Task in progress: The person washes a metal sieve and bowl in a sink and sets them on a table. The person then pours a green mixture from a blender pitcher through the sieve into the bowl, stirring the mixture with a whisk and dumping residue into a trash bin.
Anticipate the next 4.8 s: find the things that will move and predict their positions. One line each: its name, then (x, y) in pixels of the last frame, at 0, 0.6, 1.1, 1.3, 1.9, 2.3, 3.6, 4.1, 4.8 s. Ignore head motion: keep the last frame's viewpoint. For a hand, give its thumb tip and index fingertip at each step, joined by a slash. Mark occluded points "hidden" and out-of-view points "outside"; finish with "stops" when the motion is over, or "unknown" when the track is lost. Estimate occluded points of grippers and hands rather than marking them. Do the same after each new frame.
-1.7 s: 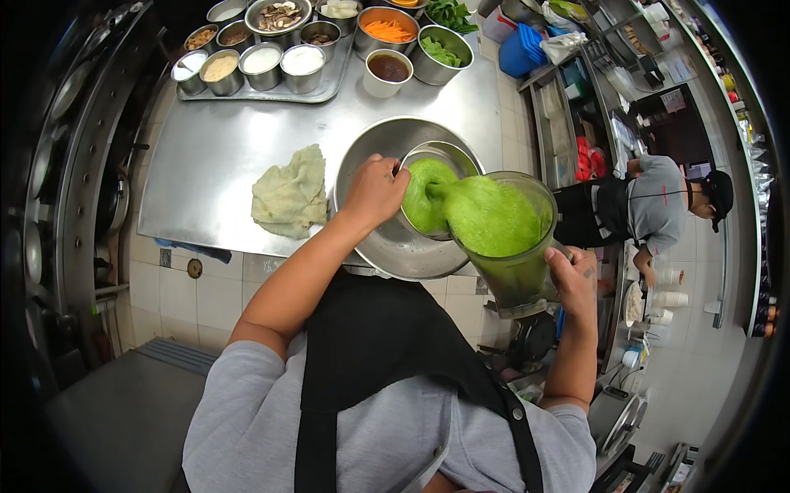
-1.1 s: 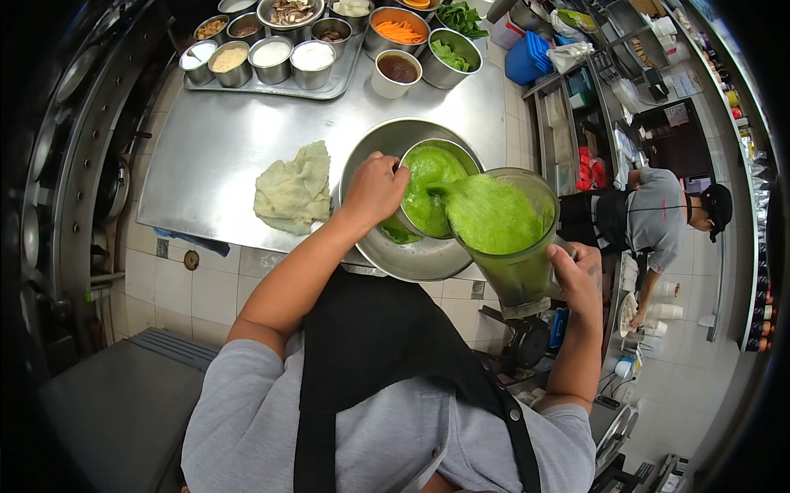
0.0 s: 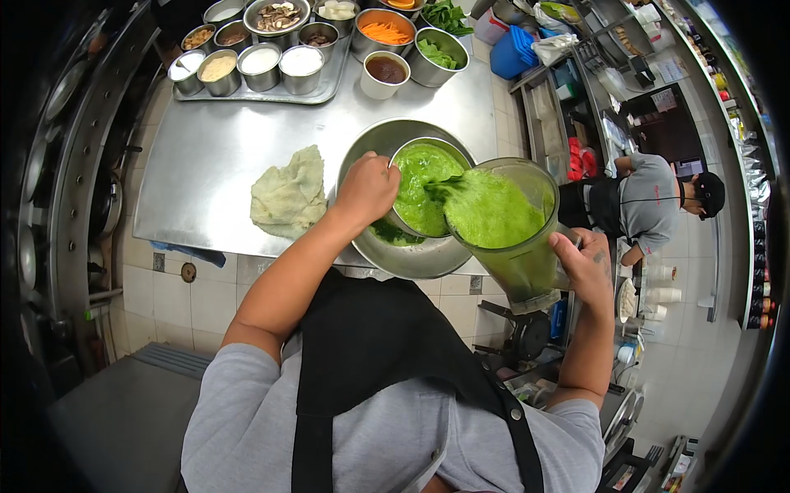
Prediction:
round metal sieve: (431, 187) (431, 188) (431, 187) (431, 188) (431, 187) (430, 188) (423, 186) (416, 190) (383, 176)
clear blender pitcher: (509, 227) (512, 230) (516, 229) (516, 229) (521, 228) (524, 230) (520, 224) (511, 233) (513, 211)
large steel mixing bowl: (411, 198) (411, 198) (411, 198) (411, 198) (411, 198) (411, 198) (411, 198) (411, 198) (380, 184)
left hand: (394, 166)/(386, 178) (395, 165)/(387, 176) (395, 165)/(387, 176) (394, 165)/(386, 176) (394, 165)/(387, 174) (394, 166)/(387, 174) (387, 165)/(383, 174) (380, 173)/(373, 181) (339, 165)/(334, 176)
right hand: (552, 237)/(557, 257) (556, 239)/(567, 260) (560, 240)/(570, 260) (561, 240)/(571, 260) (567, 239)/(578, 259) (571, 241)/(578, 259) (566, 241)/(574, 264) (552, 253)/(555, 274) (554, 234)/(551, 255)

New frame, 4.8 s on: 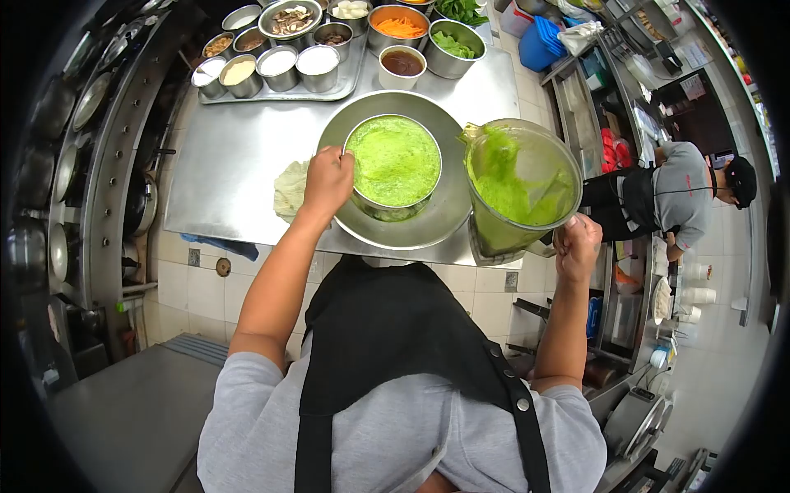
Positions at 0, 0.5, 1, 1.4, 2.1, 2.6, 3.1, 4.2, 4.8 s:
round metal sieve: (393, 161) (388, 157) (385, 154) (382, 152) (373, 155) (387, 144) (381, 134) (380, 136) (386, 145)
clear blender pitcher: (518, 189) (530, 182) (536, 167) (547, 158) stops
black-handled whisk: hidden hidden hidden hidden outside outside outside outside (390, 147)
left hand: (348, 152)/(345, 164) (340, 152)/(341, 165) (339, 152)/(346, 167) (337, 151)/(343, 165) (328, 141)/(326, 152) (343, 133)/(342, 144) (338, 131)/(338, 125) (341, 124)/(342, 126) (345, 129)/(340, 142)
right hand: (569, 216)/(568, 239) (567, 212)/(559, 229) (566, 199)/(556, 213) (588, 232)/(585, 225) outside outside outside outside (413, 168)/(420, 160)

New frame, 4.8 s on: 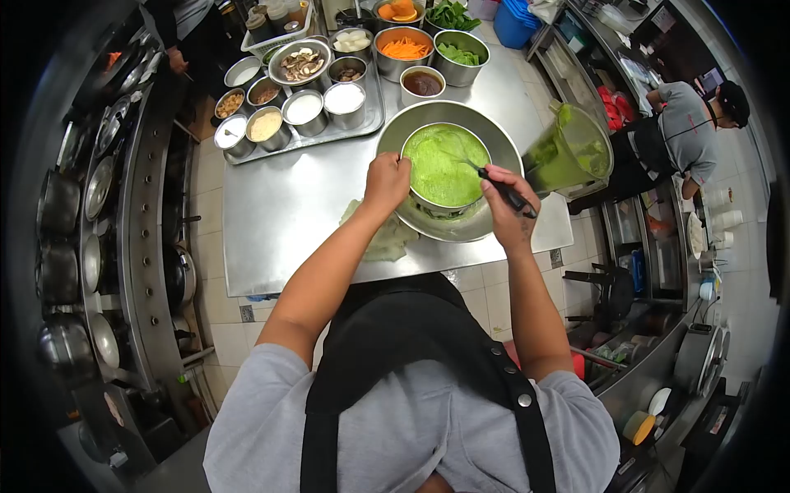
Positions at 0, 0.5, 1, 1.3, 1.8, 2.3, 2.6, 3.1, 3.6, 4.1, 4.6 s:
round metal sieve: (446, 166) (445, 158) (455, 156) (444, 157) stops
black-handled whisk: (484, 174) (524, 178) (534, 178) (530, 167) (509, 169) (506, 164) (517, 155) (517, 147) (513, 146) (509, 145) (501, 148)
left hand: (404, 160)/(401, 173) (404, 157)/(405, 170) (414, 158)/(419, 173) (400, 155)/(402, 165) (403, 147)/(402, 159) (404, 146)/(401, 159) (403, 147)/(403, 161) (401, 147)/(399, 160) (399, 147)/(398, 159) (403, 145)/(401, 156) (406, 147)/(407, 161)
right hand: (486, 184)/(491, 175) (516, 184)/(518, 176) (517, 184)/(518, 174) (518, 173)/(517, 165) (510, 174)/(509, 165) (506, 168)/(506, 161) (515, 161)/(515, 153) (517, 153)/(516, 147) (509, 145)/(509, 140) (504, 148)/(504, 144) (498, 156)/(498, 154)

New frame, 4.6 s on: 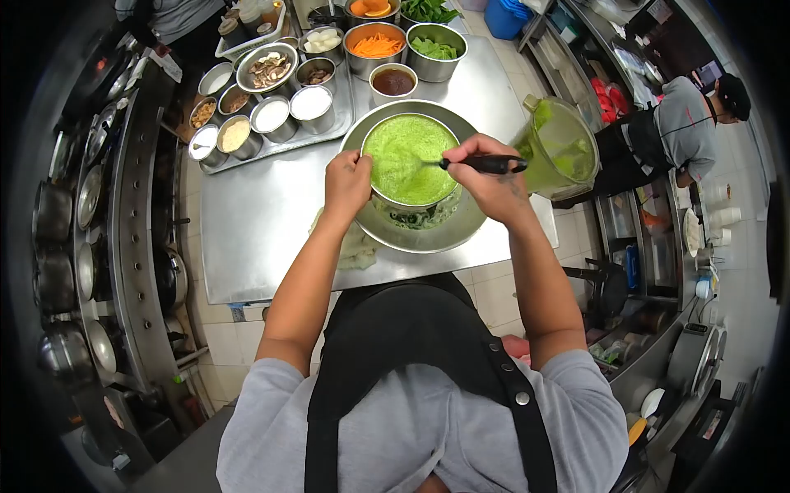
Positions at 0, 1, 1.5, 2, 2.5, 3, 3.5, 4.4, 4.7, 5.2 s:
black-handled whisk: (444, 163) (469, 148) (469, 163) (450, 149) (485, 156) (473, 170) (458, 160) (477, 172) (483, 170) (468, 176)
right hand: (457, 164)/(457, 162) (473, 143)/(476, 145) (470, 146)/(473, 150) (460, 144)/(461, 147) (494, 145)/(497, 149) (479, 158)/(481, 161) (466, 149)/(467, 154) (485, 161)/(485, 163) (489, 161)/(490, 165) (481, 163)/(482, 167)

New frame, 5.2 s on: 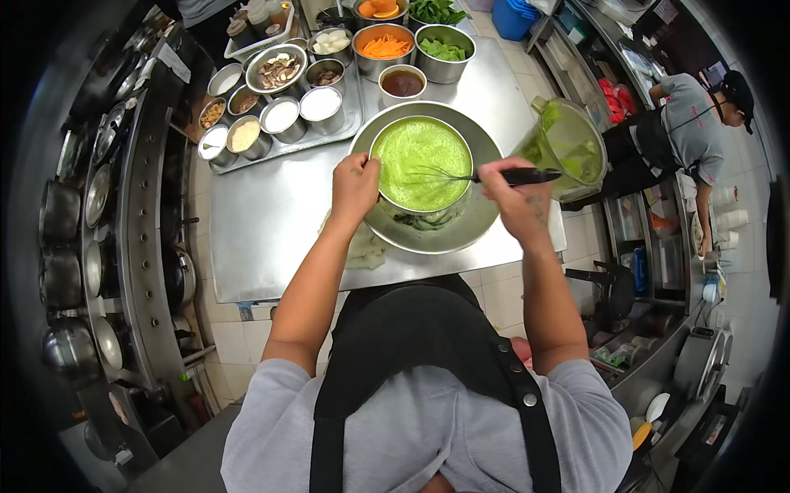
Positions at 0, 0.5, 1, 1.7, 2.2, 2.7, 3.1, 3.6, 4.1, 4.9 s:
round metal sieve: (421, 165) (424, 160) (424, 156) (428, 163) (444, 164) (440, 166) (439, 164) (437, 161) (439, 169) (447, 159)
black-handled whisk: (476, 177) (470, 160) (488, 152) (477, 163) (490, 161) (499, 149) (484, 162) (502, 152) (521, 168) (526, 168)
left hand: (375, 158)/(376, 166) (378, 151)/(382, 168) (378, 148)/(382, 163) (382, 158)/(389, 164) (396, 161)/(398, 158) (392, 158)/(393, 164) (393, 154)/(394, 172) (393, 148)/(392, 165) (393, 153)/(394, 160) (405, 144)/(407, 161)
right hand: (489, 165)/(490, 169) (486, 153)/(486, 159) (496, 151)/(494, 158) (491, 152)/(492, 158) (499, 150)/(501, 156) (509, 139)/(508, 144) (492, 155)/(493, 161) (509, 144)/(508, 151) (521, 157)/(519, 164) (531, 155)/(530, 164)

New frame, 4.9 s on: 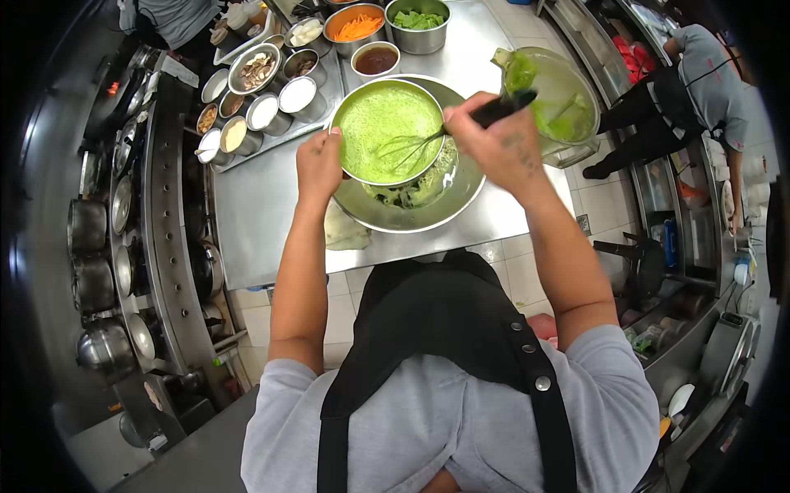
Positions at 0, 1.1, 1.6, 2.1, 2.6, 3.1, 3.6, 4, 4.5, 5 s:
round metal sieve: (388, 132) (373, 128) (362, 125) (368, 123) (368, 125) (377, 131) (378, 133) (384, 132) stops
black-handled whisk: (448, 128) (407, 117) (390, 118) (393, 119) (394, 121) (440, 141) (437, 149) (432, 133) (421, 148) (419, 150)
left hand: (337, 126)/(347, 141) (327, 106)/(333, 109) (318, 108)/(324, 106) (325, 106)/(329, 103) (326, 107)/(331, 105) (333, 122)/(343, 122) (334, 122)/(345, 127) (338, 118)/(347, 122) (343, 123)/(355, 118) (340, 121)/(352, 127)
right hand: (447, 113)/(456, 124) (415, 113)/(428, 104) (396, 120)/(412, 107) (398, 122)/(411, 110) (400, 124)/(415, 111) (450, 141)/(456, 138) (452, 146)/(454, 145) (447, 132)/(448, 135) (438, 153)/(447, 139) (434, 155)/(443, 142)

